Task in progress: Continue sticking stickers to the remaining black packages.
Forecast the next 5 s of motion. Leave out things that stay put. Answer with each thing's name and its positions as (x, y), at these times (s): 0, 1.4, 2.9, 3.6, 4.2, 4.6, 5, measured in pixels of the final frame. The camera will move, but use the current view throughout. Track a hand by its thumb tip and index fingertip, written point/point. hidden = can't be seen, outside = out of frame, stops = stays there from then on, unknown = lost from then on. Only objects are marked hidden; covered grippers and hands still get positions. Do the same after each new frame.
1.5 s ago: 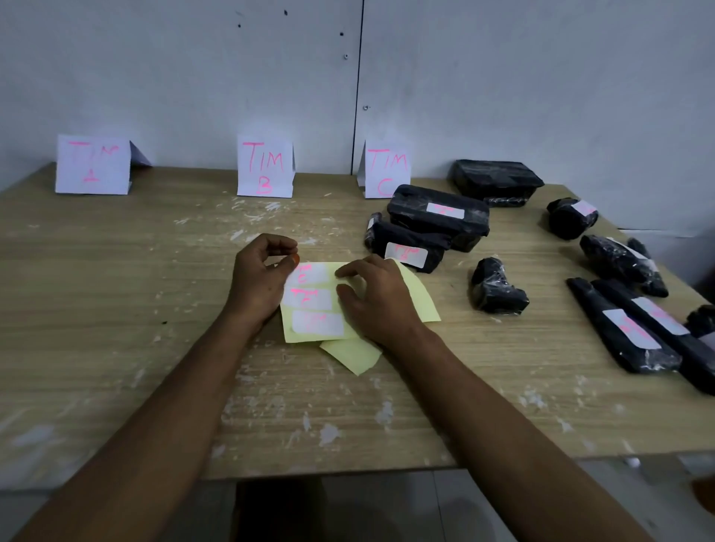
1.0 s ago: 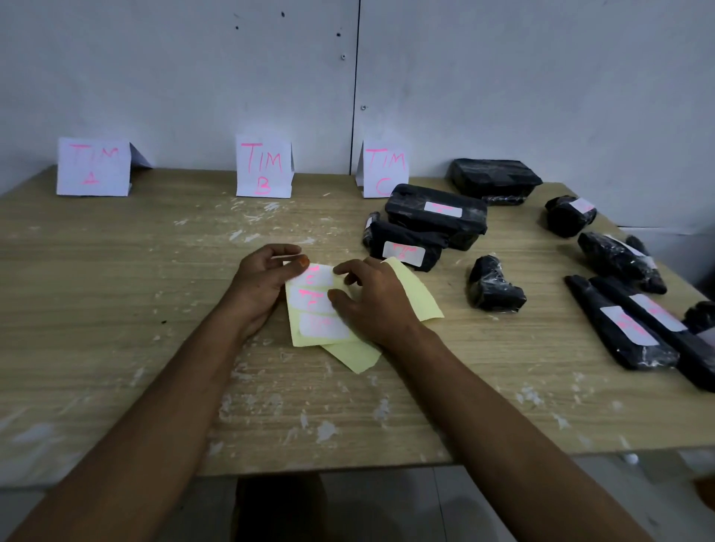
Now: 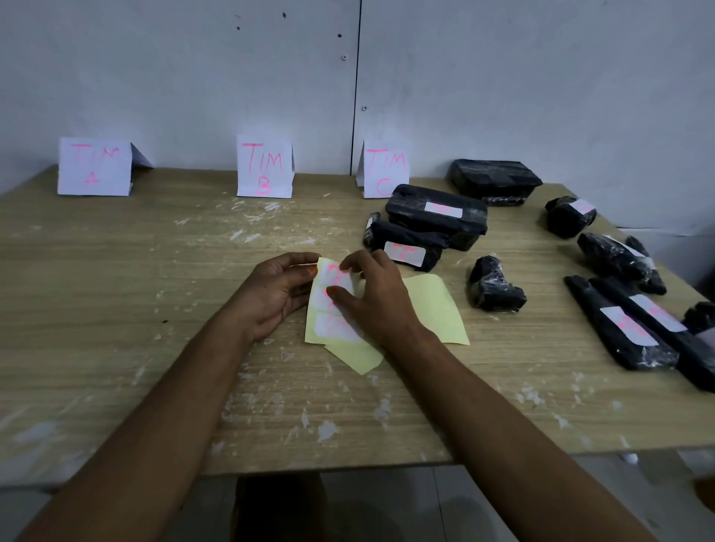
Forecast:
large yellow sticker backing sheet: (389, 306) (397, 312) (366, 309) (325, 289) (313, 293) stops
white sticker with pink writing: (336, 273) (334, 274) (371, 266) (374, 257) (423, 258) (496, 272) (510, 266)
white sticker with faint pink writing: (336, 326) (342, 326) (325, 315) (279, 301) (268, 302) stops
left hand: (316, 271)/(323, 260) (321, 281)/(322, 262) (308, 283)/(327, 277) (279, 278)/(279, 260) (409, 245)/(426, 259) (487, 254)/(490, 250) (495, 266)/(504, 251)
right hand: (329, 290)/(342, 268) (332, 276)/(336, 277) (396, 249)/(391, 260) (390, 248)/(389, 258) (431, 263)/(427, 270) (481, 274)/(496, 261) (529, 271)/(532, 265)

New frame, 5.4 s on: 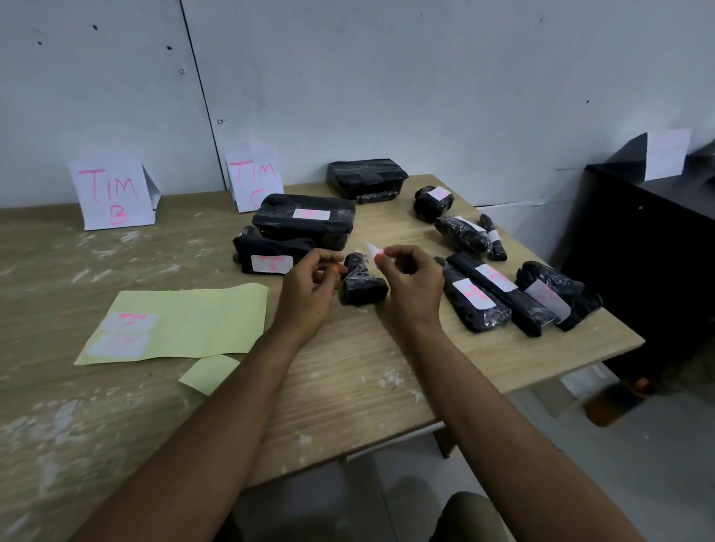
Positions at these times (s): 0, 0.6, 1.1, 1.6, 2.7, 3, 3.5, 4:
white sticker with pink writing: (374, 251) (354, 264) (359, 267) (360, 274) (358, 277) (359, 277) (362, 278) (354, 277)
left hand: (333, 264)/(343, 258) (339, 258)/(344, 264) (343, 268)/(343, 278) (350, 277)/(345, 285) (350, 275)/(340, 281) (354, 273)/(343, 280) (351, 276)/(344, 264) (353, 276)/(351, 265)
right hand: (379, 257)/(383, 255) (362, 266)/(364, 259) (377, 263)/(372, 259) (376, 268)/(369, 260) (372, 270)/(369, 259) (371, 270)/(383, 257) (388, 275)/(388, 267) (362, 280)/(361, 270)

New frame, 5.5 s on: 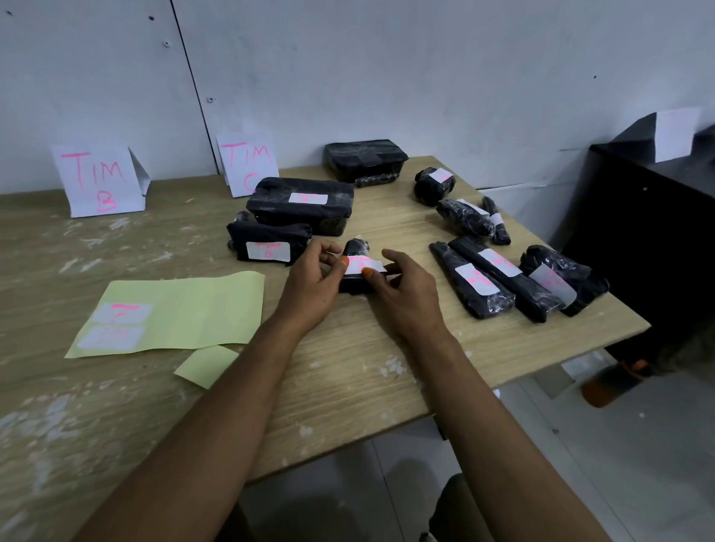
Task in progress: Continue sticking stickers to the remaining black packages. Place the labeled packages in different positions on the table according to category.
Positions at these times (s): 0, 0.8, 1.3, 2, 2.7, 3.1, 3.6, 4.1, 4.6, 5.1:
large yellow sticker backing sheet: (175, 313) (175, 313) (175, 313) (175, 313) (175, 313) (175, 313) (175, 313) (175, 313) (175, 313) (197, 307)
white sticker with pink writing: (362, 264) (358, 263) (362, 262) (363, 263) (365, 262) (360, 264) (337, 250) (326, 247) stops
L-shaped black package: (359, 274) (357, 272) (361, 273) (360, 272) (363, 269) (359, 270) (335, 253) (325, 254) stops
white sticker with faint pink writing: (109, 336) (109, 336) (109, 336) (109, 336) (109, 336) (109, 336) (109, 336) (109, 336) (109, 336) (131, 339)
left hand: (343, 257)/(341, 248) (343, 256)/(341, 257) (348, 263)/(343, 257) (349, 264)/(343, 253) (349, 266)/(340, 249) (348, 265)/(337, 246) (329, 265)/(324, 248) (288, 248)/(292, 244) (110, 291)/(123, 280) (96, 290)/(108, 277)
right hand: (365, 270)/(381, 252) (355, 278)/(383, 249) (359, 278)/(390, 242) (362, 278)/(377, 253) (361, 277)/(389, 247) (364, 282)/(380, 254) (341, 266)/(358, 241) (322, 264)/(336, 246) (185, 304)/(185, 294) (156, 313)/(160, 291)

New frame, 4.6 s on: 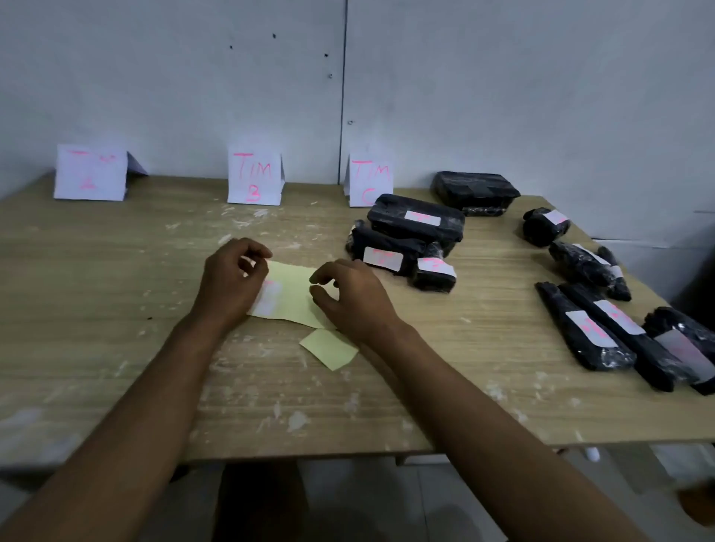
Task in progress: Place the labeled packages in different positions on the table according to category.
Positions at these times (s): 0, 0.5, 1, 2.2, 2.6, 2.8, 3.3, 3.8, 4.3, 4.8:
large yellow sticker backing sheet: (296, 294) (311, 294) (323, 293) (347, 285) (348, 282) (347, 282) (343, 280) (340, 280) (333, 280) (327, 279)
white sticker with faint pink writing: (260, 306) (268, 308) (282, 304) hidden hidden (293, 283) (307, 279) (302, 298) (310, 292) (321, 288)
left hand: (260, 265)/(271, 259) (247, 263)/(258, 254) (257, 270)/(265, 270) (284, 279)/(270, 254) (286, 281)/(272, 253) (286, 283)/(271, 253) (281, 285)/(270, 252) (292, 291)/(294, 268) stops
right hand: (315, 289)/(314, 280) (286, 291)/(290, 274) (304, 288)/(306, 274) (284, 282)/(294, 291) (300, 279)/(301, 287) (307, 276)/(307, 284) (325, 268)/(322, 278) (318, 287)/(295, 290) (336, 272)/(316, 277) (347, 266)/(333, 276)

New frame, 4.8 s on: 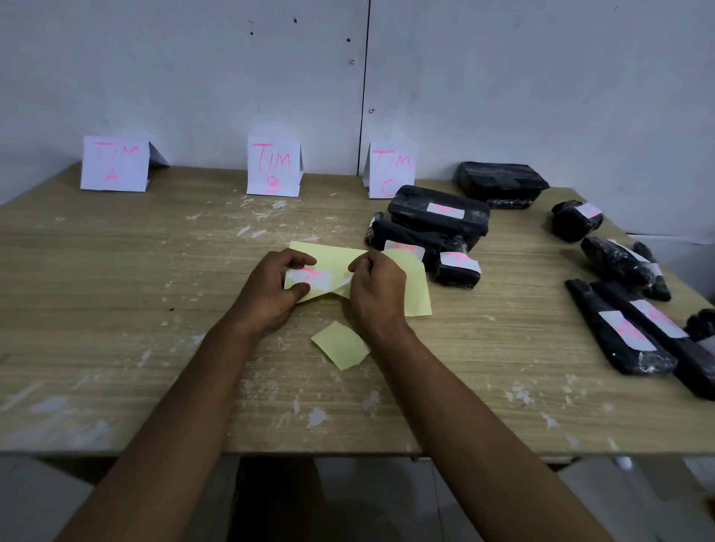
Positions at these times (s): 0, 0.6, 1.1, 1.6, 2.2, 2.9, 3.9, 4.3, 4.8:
large yellow sticker backing sheet: (349, 273) (341, 285) (354, 283) stops
white sticker with faint pink writing: (343, 283) (337, 270) (331, 258) (328, 260) (329, 254) (434, 247) (511, 206) (501, 205) (496, 206)
left hand: (307, 287)/(315, 262) (301, 274)/(306, 260) (310, 250)/(326, 259) (313, 256)/(320, 262) (308, 250)/(325, 265) (430, 247)/(424, 261) (499, 224)/(499, 203) (486, 224)/(487, 202) (480, 225)/(480, 204)
right hand: (370, 260)/(355, 270) (366, 258)/(349, 257) (321, 262)/(318, 227) (330, 267)/(322, 226) (323, 260)/(343, 234) (431, 267)/(432, 272) (493, 243)/(504, 231) (483, 227)/(502, 200) (487, 214)/(504, 199)

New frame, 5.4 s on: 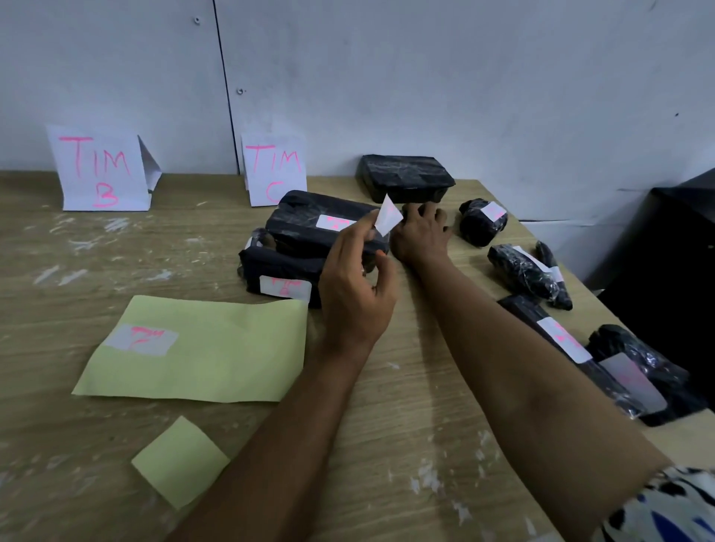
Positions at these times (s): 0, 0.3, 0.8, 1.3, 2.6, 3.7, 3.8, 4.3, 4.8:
white sticker with faint pink writing: (388, 216) (377, 192) (374, 190) (369, 193) (456, 351) (422, 345) (422, 351) (414, 364) (415, 369)
small slim black package: (419, 209) (403, 222) (404, 239) (407, 293) (416, 400) (416, 400) (416, 400) (416, 400) (420, 404)
left hand: (374, 251)/(371, 211) (393, 256)/(363, 196) (395, 261)/(359, 194) (386, 265)/(350, 197) (423, 348)/(450, 359) (397, 349)/(403, 328) (399, 355)/(397, 323) (403, 371)/(402, 349) (420, 376)/(420, 353)
right hand: (400, 223)/(406, 211) (402, 231)/(409, 213) (396, 254)/(408, 230) (413, 312)/(411, 282) (443, 379)/(457, 369) (450, 344)/(447, 342) (443, 348)/(442, 344) (431, 359)/(440, 340) (429, 362)/(440, 341)

